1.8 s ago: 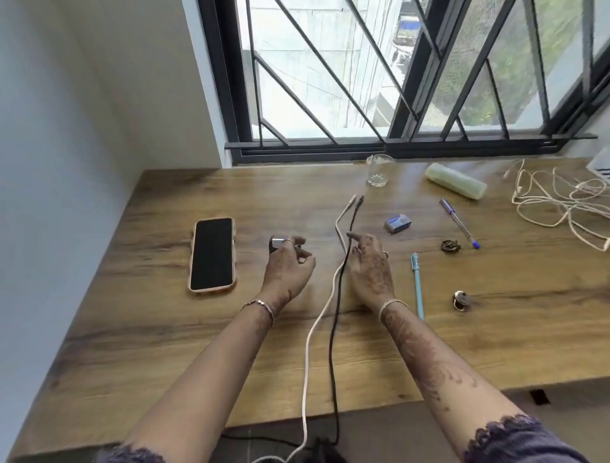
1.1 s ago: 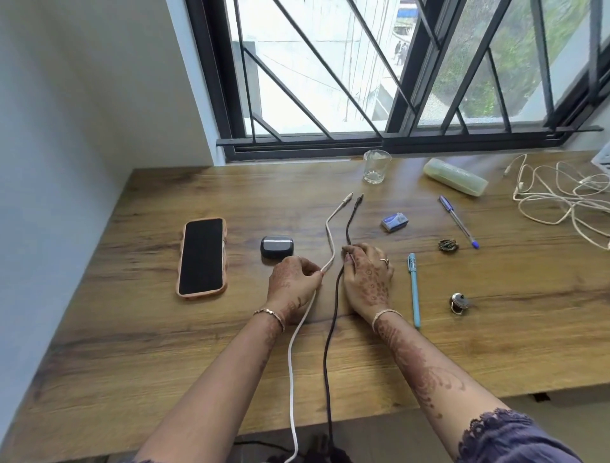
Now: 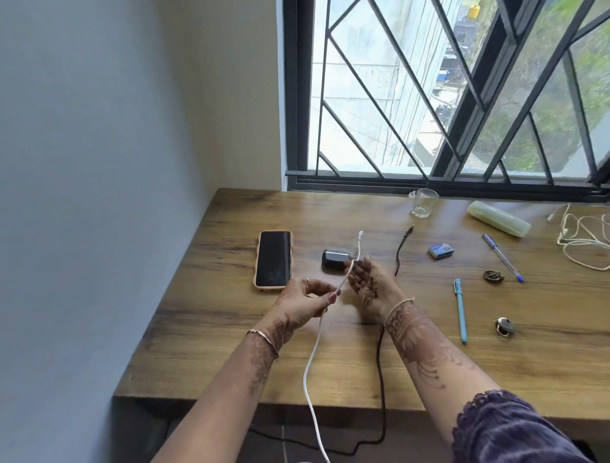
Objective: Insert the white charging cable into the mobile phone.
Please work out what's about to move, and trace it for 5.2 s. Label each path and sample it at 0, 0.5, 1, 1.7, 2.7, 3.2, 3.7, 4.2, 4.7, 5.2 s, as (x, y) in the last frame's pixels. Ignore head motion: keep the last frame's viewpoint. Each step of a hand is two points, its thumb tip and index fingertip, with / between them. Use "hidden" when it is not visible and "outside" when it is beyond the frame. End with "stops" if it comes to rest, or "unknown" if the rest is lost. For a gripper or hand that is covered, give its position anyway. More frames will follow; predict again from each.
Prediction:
white charging cable: (307, 368) (301, 393) (304, 435) (288, 398) (274, 393) (268, 404) (266, 404) (269, 402) stops
left hand: (337, 296)/(338, 294) (304, 318)/(315, 312) (293, 306)/(297, 305) (273, 302)/(262, 289) (261, 294)/(252, 282) (267, 310)/(261, 307) (269, 304)/(268, 306) stops
right hand: (362, 256)/(350, 261) (329, 282)/(324, 282) (307, 337)/(298, 341) (293, 308)/(290, 307) (280, 271)/(287, 271) (279, 274)/(287, 265) stops

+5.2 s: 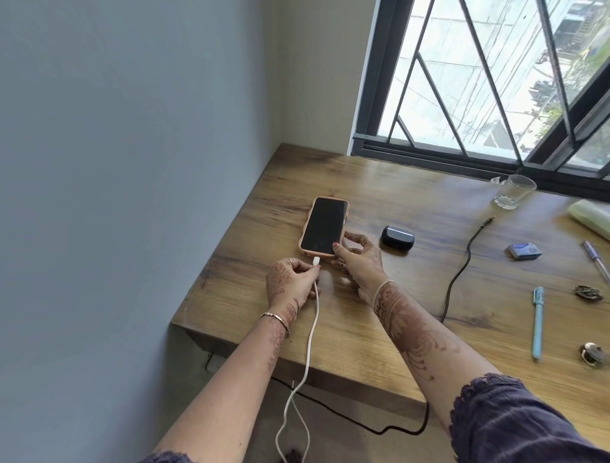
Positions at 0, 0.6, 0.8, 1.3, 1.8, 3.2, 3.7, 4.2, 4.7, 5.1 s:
right hand: (335, 243)/(344, 233) (334, 243)/(342, 234) (333, 243)/(343, 234) (333, 243)/(343, 234) (335, 242)/(343, 234) (335, 242)/(343, 233) (332, 245)/(342, 235) (333, 244)/(338, 233) (336, 252)/(337, 247) (335, 257)/(339, 249)

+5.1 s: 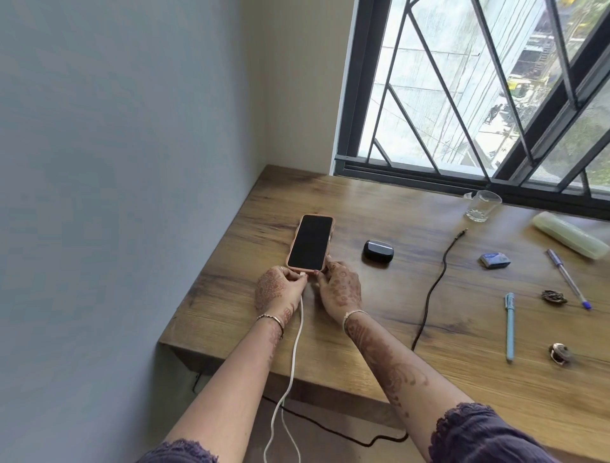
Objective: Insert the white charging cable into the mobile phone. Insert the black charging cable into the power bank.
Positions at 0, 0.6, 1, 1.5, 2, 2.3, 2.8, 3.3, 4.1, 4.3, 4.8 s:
white charging cable: (292, 378) (291, 379) (285, 378) (293, 308) stops
black charging cable: (417, 338) (417, 338) (417, 338) (417, 338) (417, 338) (417, 338) (454, 269) (448, 318) (391, 348) (385, 337) (381, 335)
left hand: (307, 272)/(300, 280) (309, 272)/(300, 280) (318, 270)/(311, 276) (392, 291)/(381, 294) (424, 270)/(428, 261) (453, 245)/(446, 238) (458, 240)/(454, 240) (435, 266)/(433, 263) (373, 276)/(368, 276) (370, 268)/(366, 268) (374, 267)/(364, 246)
right hand: (319, 271)/(324, 263) (323, 275)/(329, 256) (385, 275)/(387, 262) (460, 309)/(456, 302) (466, 278)/(463, 268) (483, 256)/(479, 250) (477, 253)/(467, 252) (451, 258)/(442, 257) (382, 255)/(389, 239) (384, 245)/(383, 242) (386, 247)/(383, 247)

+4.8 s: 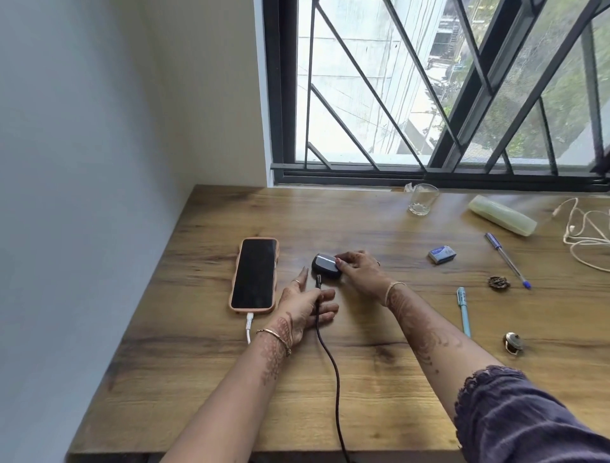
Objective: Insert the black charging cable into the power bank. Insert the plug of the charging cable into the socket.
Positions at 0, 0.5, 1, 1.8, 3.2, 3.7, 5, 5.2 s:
black charging cable: (338, 384) (334, 380) (334, 380) (333, 383) (329, 388) outside stops
left hand: (326, 289)/(312, 266) (329, 287)/(322, 268) (337, 291)/(331, 277) (333, 280)/(331, 283) (331, 273)/(322, 289) (296, 304)/(293, 309) outside outside
right hand: (335, 262)/(333, 261) (329, 257)/(327, 257) (327, 249)/(330, 255) (327, 254)/(326, 258) (339, 246)/(330, 246) (332, 273)/(328, 259) outside/(175, 446) (169, 458)/(169, 447)

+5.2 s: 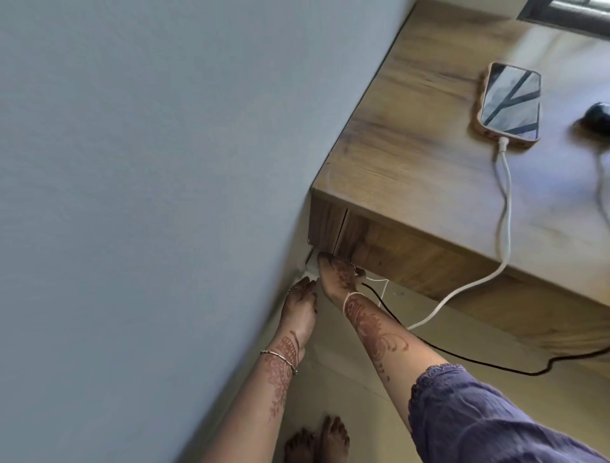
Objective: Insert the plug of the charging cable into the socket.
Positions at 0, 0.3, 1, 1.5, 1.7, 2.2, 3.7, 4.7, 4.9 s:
left hand: (311, 294)/(311, 277) (312, 293)/(312, 273) (314, 305)/(310, 284) (353, 255)/(365, 226) (412, 214)/(419, 195) (471, 147)/(476, 131) (468, 112)/(463, 102) (478, 112)/(474, 88) (478, 112)/(474, 88)
right hand: (328, 265)/(324, 259) (320, 261)/(324, 258) (335, 293)/(335, 264) (437, 262)/(424, 223) (513, 207)/(502, 173) (574, 137)/(568, 115) (553, 110)/(548, 92) (560, 98)/(561, 85) (556, 100)/(549, 92)

